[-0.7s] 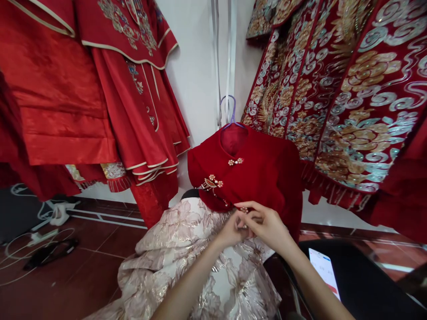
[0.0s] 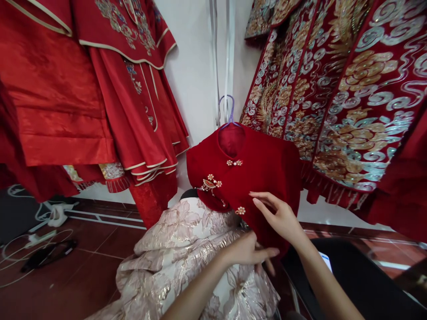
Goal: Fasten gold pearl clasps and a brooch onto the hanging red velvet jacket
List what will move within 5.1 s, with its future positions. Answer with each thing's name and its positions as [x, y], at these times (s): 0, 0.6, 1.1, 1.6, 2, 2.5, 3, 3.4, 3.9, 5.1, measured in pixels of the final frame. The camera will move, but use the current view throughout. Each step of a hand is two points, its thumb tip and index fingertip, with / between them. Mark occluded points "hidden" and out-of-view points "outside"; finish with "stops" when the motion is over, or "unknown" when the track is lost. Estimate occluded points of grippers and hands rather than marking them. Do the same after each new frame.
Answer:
left hand: [279, 254]/[277, 241] [230, 210]/[237, 208] [220, 205]/[222, 203] [223, 205]/[224, 202] [223, 204]/[224, 202] [222, 205]/[224, 203] [221, 206]/[220, 202] [224, 205]/[223, 204] [223, 203]/[223, 203] [232, 169]/[233, 162]
right hand: [255, 202]/[250, 196] [235, 209]/[237, 206] [234, 200]/[234, 199] [230, 200]/[228, 199] [229, 202]/[227, 201] [229, 202]/[226, 200] [244, 195]/[241, 193] [232, 205]/[230, 202] [228, 206]/[230, 205] [240, 213]/[239, 211]

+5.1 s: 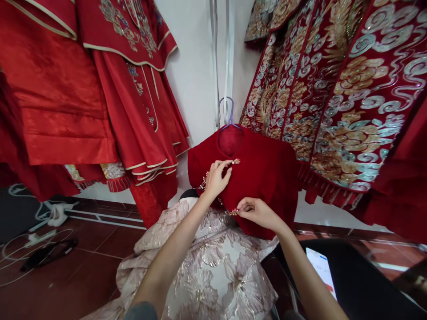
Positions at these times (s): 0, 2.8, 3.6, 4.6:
red velvet jacket: [246, 176] [207, 170] stops
pale pink brocade dress: [206, 260] [207, 245] [212, 243] [216, 242]
left hand: [231, 170]/[232, 162] [189, 162]/[193, 163] [205, 157]/[210, 158] [217, 159]/[217, 165]
right hand: [239, 212]/[238, 211] [272, 168]/[277, 169] [302, 170]/[304, 165] [266, 143]/[267, 145]

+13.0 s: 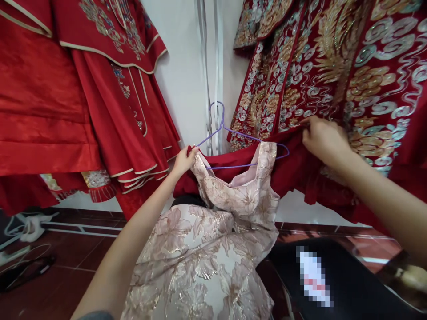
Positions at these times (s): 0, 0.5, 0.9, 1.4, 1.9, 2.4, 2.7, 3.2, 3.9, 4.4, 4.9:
red velvet jacket: [240, 160] [234, 162] [229, 161] [231, 160] [236, 163] [235, 171] [234, 175] stops
left hand: [198, 148]/[197, 152] [175, 151]/[174, 152] [175, 149]/[175, 149] [191, 167]/[189, 164] [213, 162]/[207, 164] [216, 162]/[214, 162] [220, 170]/[219, 169] [223, 173]/[218, 169] [223, 173]/[221, 168] [229, 170]/[224, 170] [225, 171]/[225, 169]
right hand: [305, 130]/[300, 125] [269, 150]/[273, 155] [247, 153]/[247, 157] [241, 164]/[243, 168] [233, 175]/[231, 177] [233, 168]/[235, 157] [229, 175]/[228, 168] [230, 171]/[226, 168] [232, 167]/[225, 166] stops

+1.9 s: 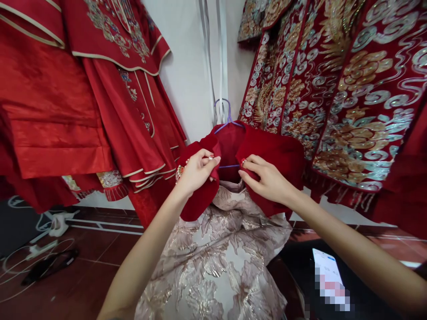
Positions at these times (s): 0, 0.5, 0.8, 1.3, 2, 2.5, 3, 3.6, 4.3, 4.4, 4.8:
red velvet jacket: [244, 160] [243, 168] [242, 173] [242, 174] [242, 174] [241, 175] [241, 176] [241, 174] [241, 174] [241, 174] [243, 172]
left hand: [220, 159]/[214, 162] [223, 159]/[221, 160] [228, 168]/[227, 167] [231, 170]/[225, 167] [231, 170]/[229, 165] [237, 168]/[232, 167] [232, 168]/[232, 167] [231, 167]/[232, 166] [231, 164]/[231, 163] [230, 162]/[230, 162] [224, 161]/[234, 167]
right hand: [241, 172]/[239, 174] [241, 166]/[242, 153] [237, 172]/[236, 166] [238, 169]/[234, 166] [240, 164]/[233, 163] [240, 163]/[234, 162] [237, 165]/[233, 162] [236, 162]/[231, 161] [238, 162]/[237, 152] [237, 174]/[241, 156] [256, 189]/[260, 179]

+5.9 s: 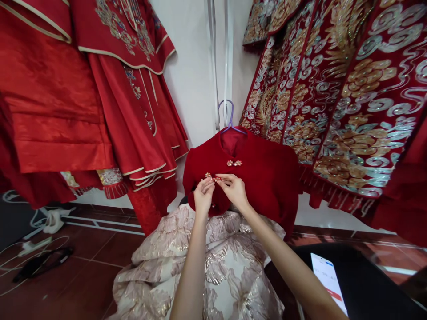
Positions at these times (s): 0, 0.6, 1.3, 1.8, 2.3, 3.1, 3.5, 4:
left hand: [213, 185]/[211, 179] [211, 181]/[211, 177] [228, 194]/[223, 187] [279, 246]/[277, 228] [252, 215]/[247, 203] [216, 206]/[209, 201] [218, 209]/[214, 205] [215, 204]/[213, 203]
right hand: [219, 181]/[216, 176] [217, 177]/[213, 174] [251, 198]/[243, 196] [279, 191]/[270, 188] [252, 206]/[248, 203] [234, 219]/[232, 215] [232, 216]/[230, 212] [224, 206]/[223, 205]

